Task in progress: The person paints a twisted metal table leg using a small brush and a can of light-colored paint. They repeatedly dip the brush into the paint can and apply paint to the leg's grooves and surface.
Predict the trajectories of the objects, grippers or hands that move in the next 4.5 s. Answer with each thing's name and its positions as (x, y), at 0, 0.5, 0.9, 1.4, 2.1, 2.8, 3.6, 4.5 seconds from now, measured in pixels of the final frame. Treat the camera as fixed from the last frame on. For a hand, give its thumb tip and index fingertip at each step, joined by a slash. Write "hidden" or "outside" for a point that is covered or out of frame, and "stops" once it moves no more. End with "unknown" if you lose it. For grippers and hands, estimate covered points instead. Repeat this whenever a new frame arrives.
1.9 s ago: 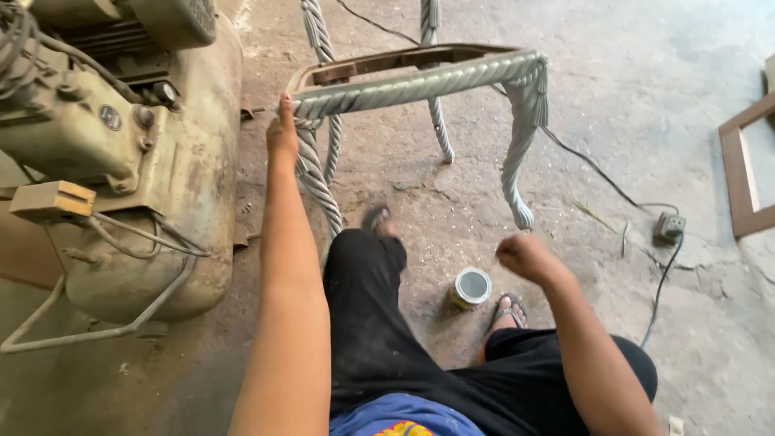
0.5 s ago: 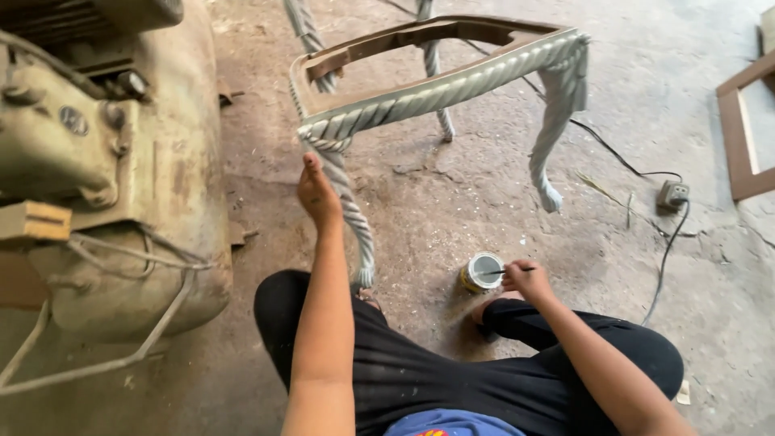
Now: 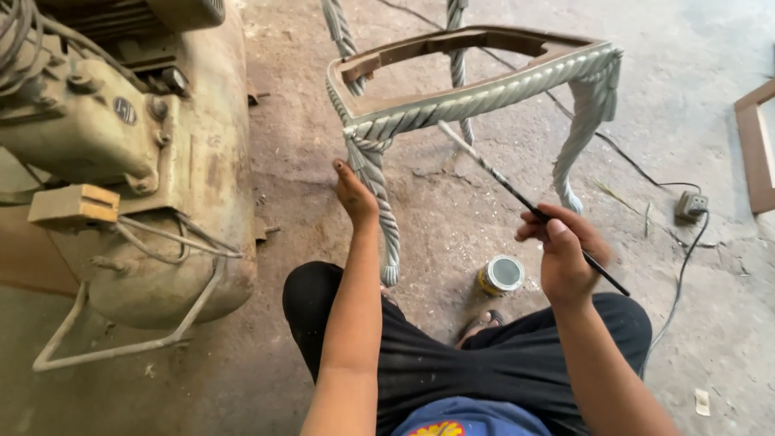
thin black-handled paintbrush: (533, 210) (481, 199) (470, 189) (458, 197) (456, 181) (464, 165) (558, 111) (496, 143)
right hand: (555, 223)/(544, 205) (498, 211)/(483, 201) (480, 199)/(468, 190) (473, 203)/(455, 198) (459, 181)/(446, 177) (466, 164)/(449, 160) (552, 103)/(532, 100) (472, 130)/(456, 131)

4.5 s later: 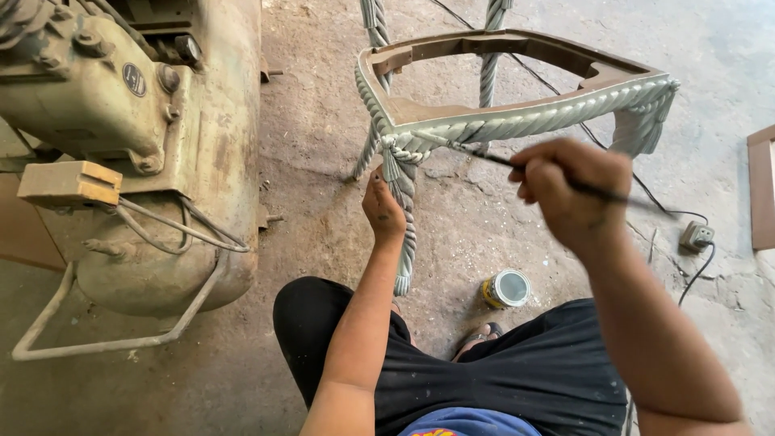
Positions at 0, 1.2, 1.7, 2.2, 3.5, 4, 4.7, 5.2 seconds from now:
thin black-handled paintbrush: (557, 179) (549, 58) (544, 57) (571, 51) (606, 60) (601, 62) (601, 59) (636, 111)
right hand: (533, 161)/(512, 159) (519, 51)/(520, 70) (505, 51)/(509, 72) (535, 40)/(532, 65) (595, 36)/(589, 61) (573, 49)/(575, 73) (562, 51)/(566, 75) (609, 92)/(600, 103)

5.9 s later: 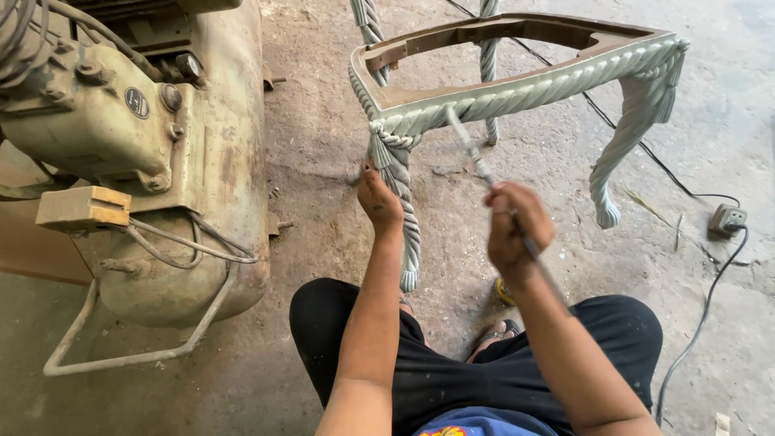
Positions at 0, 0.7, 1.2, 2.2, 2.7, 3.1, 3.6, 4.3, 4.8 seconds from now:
silver rope-carved furniture frame: (513, 99) (517, 96) (517, 96) (517, 109) (506, 105) (510, 103) (518, 100) (519, 98) (511, 82)
thin black-handled paintbrush: (509, 208) (517, 210) (512, 211) (547, 126) (552, 100) (555, 103) (547, 123) (548, 171) (557, 192)
right hand: (499, 194)/(488, 194) (513, 194)/(502, 187) (509, 200)/(499, 192) (517, 117)/(501, 128) (509, 89)/(489, 115) (504, 86)/(484, 111) (510, 106)/(493, 127) (540, 147)/(513, 161) (554, 171)/(530, 181)

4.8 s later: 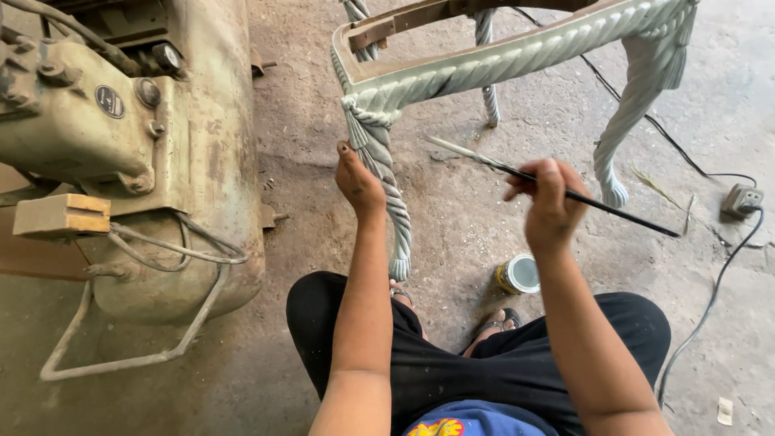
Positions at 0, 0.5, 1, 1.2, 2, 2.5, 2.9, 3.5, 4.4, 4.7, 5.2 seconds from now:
silver rope-carved furniture frame: (506, 63) (496, 127) (497, 100) (501, 85) (499, 58) (497, 61) (497, 63) (495, 63) (493, 64) (488, 68) (479, 68)
thin black-handled paintbrush: (551, 187) (578, 266) (549, 271) (555, 274) (496, 191) (492, 183) (474, 197) (461, 200) (480, 184) (464, 170) (472, 151)
left hand: (345, 155)/(361, 139) (343, 141)/(349, 165) (344, 150)/(361, 169) (340, 144)/(360, 161) (344, 137)/(359, 128) (350, 142)/(364, 130) (353, 143)/(366, 131) (350, 140)/(362, 128) (345, 134)/(360, 124) (334, 118)/(359, 139) (331, 104)/(354, 133)
right hand: (547, 164)/(523, 174) (569, 260)/(564, 266) (549, 266)/(539, 274) (543, 273)/(536, 280) (503, 209)/(500, 195) (499, 197)/(491, 186) (481, 210)/(474, 203) (469, 212)/(461, 203) (486, 204)/(479, 193) (470, 196)/(467, 183) (479, 174)/(474, 163)

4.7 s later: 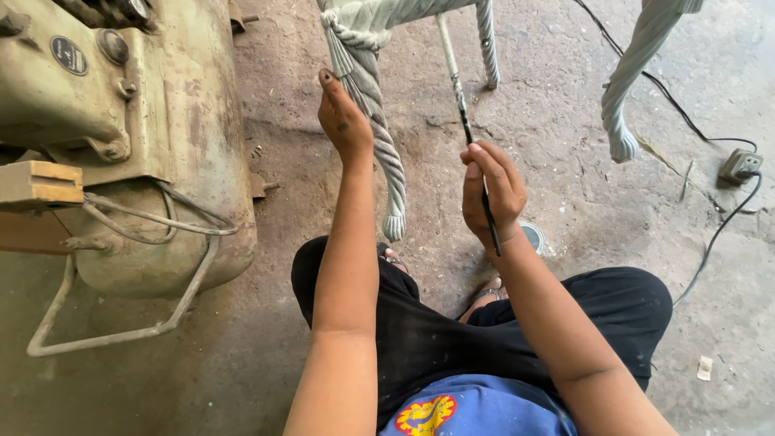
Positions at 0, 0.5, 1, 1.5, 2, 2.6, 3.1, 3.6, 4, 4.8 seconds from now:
silver rope-carved furniture frame: (496, 18) (486, 19) (482, 18) (483, 1) outside (505, 10) (506, 20) (503, 27) (503, 30) (509, 37)
thin black-handled paintbrush: (469, 136) (477, 115) (475, 116) (513, 96) (514, 121) (541, 132) (528, 146) (520, 157) (518, 154) (503, 169)
left hand: (325, 79)/(352, 103) (320, 63)/(347, 97) (320, 62)/(347, 98) (323, 67)/(349, 98) (336, 86)/(352, 76) (348, 107)/(357, 92) (352, 116)/(362, 98) (347, 122)/(360, 101) (347, 125)/(363, 102) (349, 128)/(361, 107)
right hand: (476, 165)/(472, 151) (485, 141)/(480, 129) (481, 142)/(477, 132) (523, 115)/(517, 102) (524, 128)/(511, 118) (553, 145)/(540, 134) (541, 159)/(525, 149) (532, 167)/(515, 159) (533, 162)/(517, 157) (513, 171)/(499, 164)

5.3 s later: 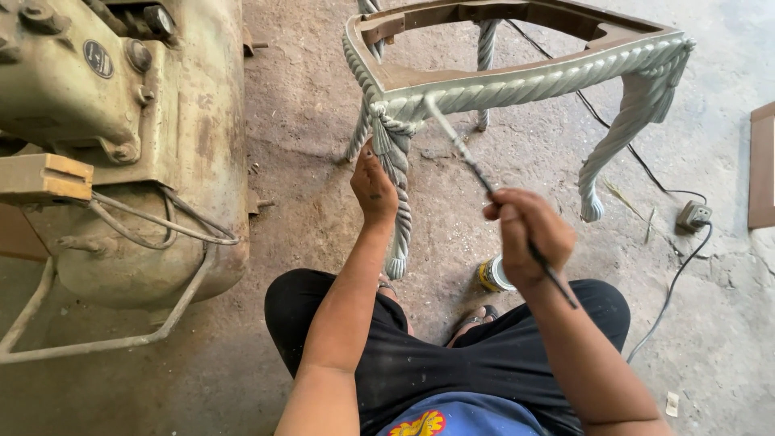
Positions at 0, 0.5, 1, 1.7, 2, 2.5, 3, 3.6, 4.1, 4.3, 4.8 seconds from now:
silver rope-carved furniture frame: (513, 90) (513, 92) (516, 93) (511, 93) (511, 96) (520, 88) (516, 110) (495, 140) (510, 82) (513, 52) (512, 67)
thin black-handled paintbrush: (499, 202) (506, 209) (541, 217) (554, 205) (557, 203) (521, 234) (541, 255) (527, 272) (529, 275) (554, 264) (516, 209)
left hand: (364, 155)/(376, 138) (365, 156)/(377, 139) (367, 158)/(378, 141) (367, 160)/(379, 140) (367, 160)/(379, 139) (368, 156)/(376, 138) (414, 164)/(380, 161) (403, 170)/(388, 166) (408, 173)/(391, 173) (405, 175)/(394, 181) (413, 186)/(403, 195)
right hand: (504, 204)/(488, 199) (514, 209)/(497, 202) (547, 206)/(529, 205) (553, 190)/(531, 181) (562, 190)/(539, 183) (520, 227)/(502, 223) (542, 250)/(538, 251) (519, 273)/(511, 274) (524, 274)/(520, 273) (551, 264)/(543, 257) (506, 204)/(499, 198)

